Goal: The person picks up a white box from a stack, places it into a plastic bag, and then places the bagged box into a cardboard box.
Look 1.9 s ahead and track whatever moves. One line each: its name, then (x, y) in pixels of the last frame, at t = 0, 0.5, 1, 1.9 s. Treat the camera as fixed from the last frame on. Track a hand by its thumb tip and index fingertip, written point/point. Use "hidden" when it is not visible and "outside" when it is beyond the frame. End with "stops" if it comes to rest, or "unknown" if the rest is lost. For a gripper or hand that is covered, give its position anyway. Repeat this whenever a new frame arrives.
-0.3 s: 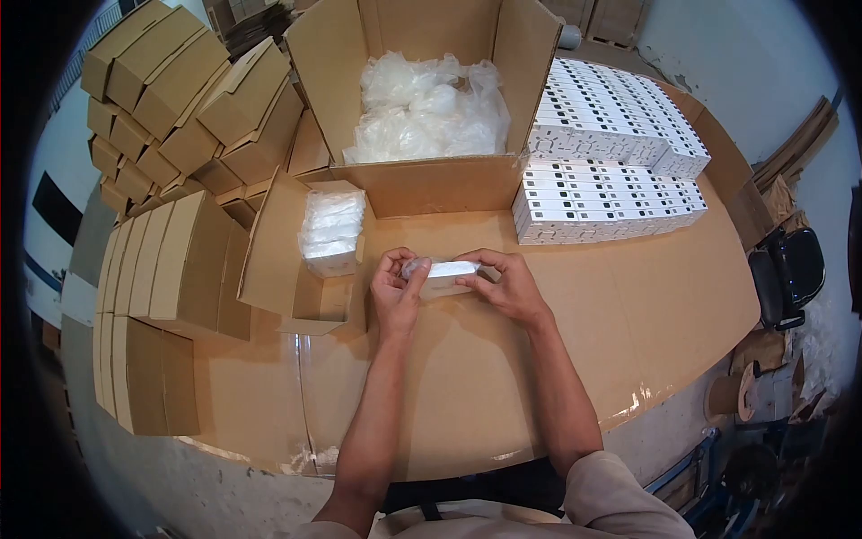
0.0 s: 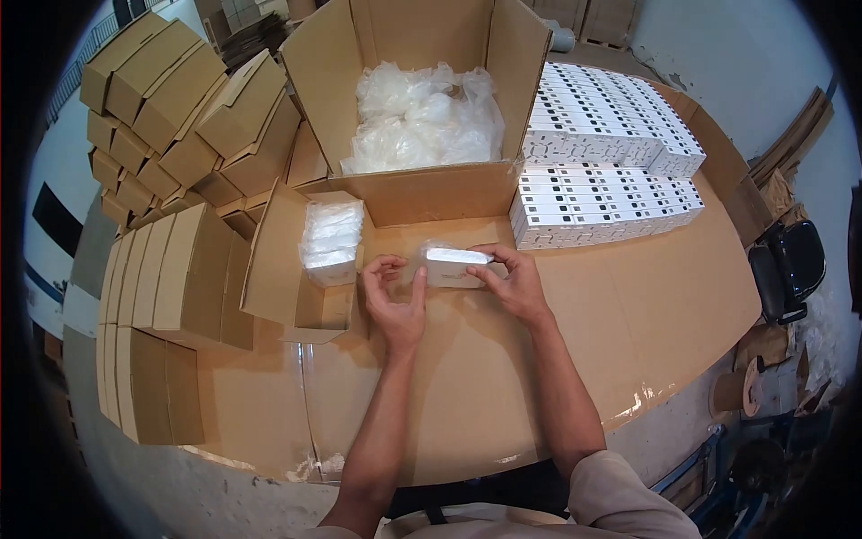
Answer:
left hand: (419, 268)/(398, 259) (449, 286)/(448, 267) (443, 285)/(437, 263) (441, 295)/(416, 264)

